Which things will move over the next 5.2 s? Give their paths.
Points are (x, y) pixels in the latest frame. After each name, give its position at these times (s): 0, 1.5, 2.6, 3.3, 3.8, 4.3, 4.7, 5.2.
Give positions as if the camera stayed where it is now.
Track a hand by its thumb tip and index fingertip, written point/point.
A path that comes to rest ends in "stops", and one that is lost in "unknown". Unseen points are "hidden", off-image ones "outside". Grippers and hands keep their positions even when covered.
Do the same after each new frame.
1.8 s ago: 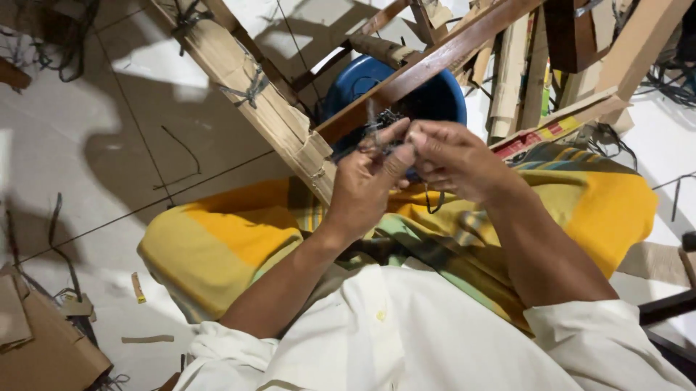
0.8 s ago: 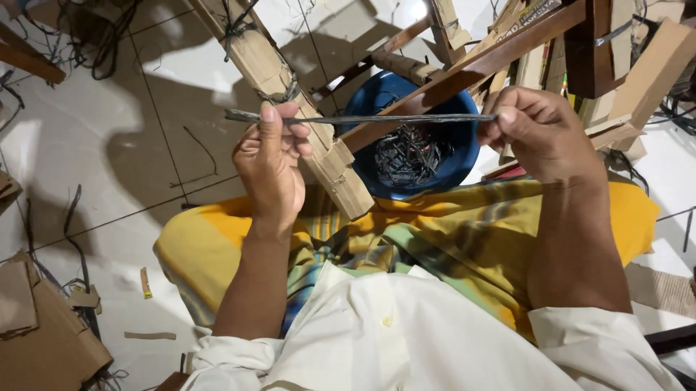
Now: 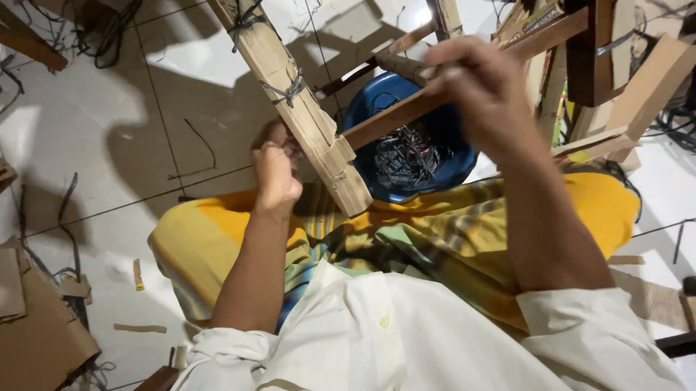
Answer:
dark gray plastic string: hidden (351, 200) (339, 183) (322, 170) (331, 185) (338, 192) (338, 185) (336, 187)
left hand: (282, 148)/(289, 132) (346, 197)/(352, 205) (336, 183)/(333, 178) (330, 175)/(323, 157) (328, 194)/(320, 164) (340, 201)/(335, 189) (327, 185)/(328, 196) (330, 185)/(329, 200)
right hand: (444, 70)/(426, 61) (363, 215)/(367, 215) (353, 195)/(350, 191) (335, 195)/(334, 187) (344, 194)/(344, 195) (341, 189)/(343, 194) (348, 177)/(356, 179) (337, 182)/(352, 186)

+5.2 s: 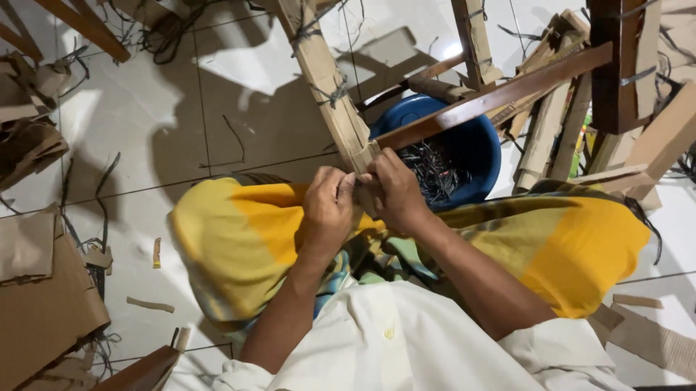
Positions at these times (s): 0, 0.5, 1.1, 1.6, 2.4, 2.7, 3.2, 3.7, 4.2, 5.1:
dark gray plastic string: (357, 178) (359, 170) (363, 187) (364, 196) (378, 185) (378, 181) (380, 186) (381, 185) (376, 180) (372, 181)
left hand: (353, 175)/(349, 189) (355, 167)/(353, 182) (343, 198)/(337, 211) (352, 184)/(368, 194) (368, 176)/(376, 190) (368, 170)/(373, 175) (379, 189)/(384, 182) (379, 193)/(382, 187) (366, 182)/(368, 181) (363, 182)/(360, 174)
right hand: (359, 175)/(372, 179) (363, 172)/(372, 174) (381, 171)/(391, 180) (371, 197)/(373, 210) (369, 211)/(372, 210) (393, 186)/(393, 198) (387, 182)/(385, 186) (393, 180)/(371, 169) (394, 184)/(385, 161) (381, 185)/(378, 183)

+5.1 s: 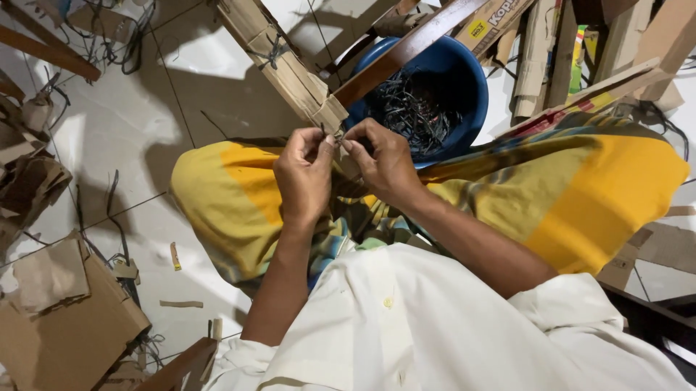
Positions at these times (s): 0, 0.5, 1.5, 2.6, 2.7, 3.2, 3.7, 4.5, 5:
left hand: (329, 140)/(325, 134) (323, 139)/(323, 135) (334, 123)/(335, 124) (346, 136)/(348, 130) (344, 136)/(346, 130) (326, 139)/(328, 125) (335, 143)/(321, 117) (338, 145)/(318, 121) (327, 152)/(311, 135)
right hand: (348, 140)/(344, 138) (340, 146)/(337, 125) (352, 137)/(350, 137) (360, 132)/(354, 128) (359, 136)/(354, 130) (358, 147)/(344, 137) (359, 144)/(345, 137) (349, 136)/(342, 134) (357, 127)/(352, 131)

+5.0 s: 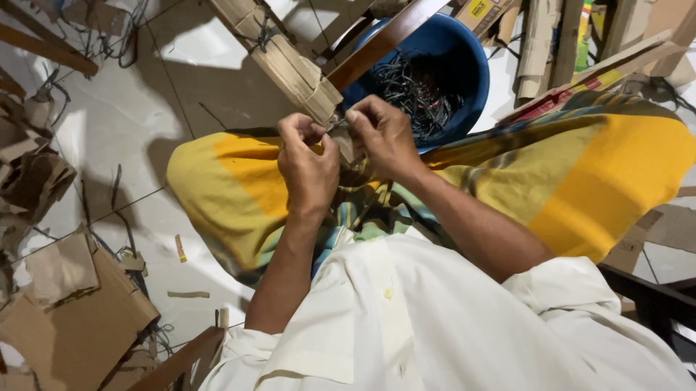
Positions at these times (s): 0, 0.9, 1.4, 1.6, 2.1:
blue plastic bucket of strings: (416, 81) (416, 81) (415, 89) (457, 87) (587, 99)
wooden chair wrapped in cardboard: (413, 17) (413, 17) outside outside outside
left hand: (322, 138)/(305, 121) (284, 66)/(251, 73) (261, 17)/(247, 17) (261, 19)/(262, 18) (258, 19)/(264, 22)
right hand: (352, 112)/(347, 116) (386, 95)/(358, 104) (466, 114)/(477, 109) (518, 97)/(525, 99) (657, 130)/(671, 132)

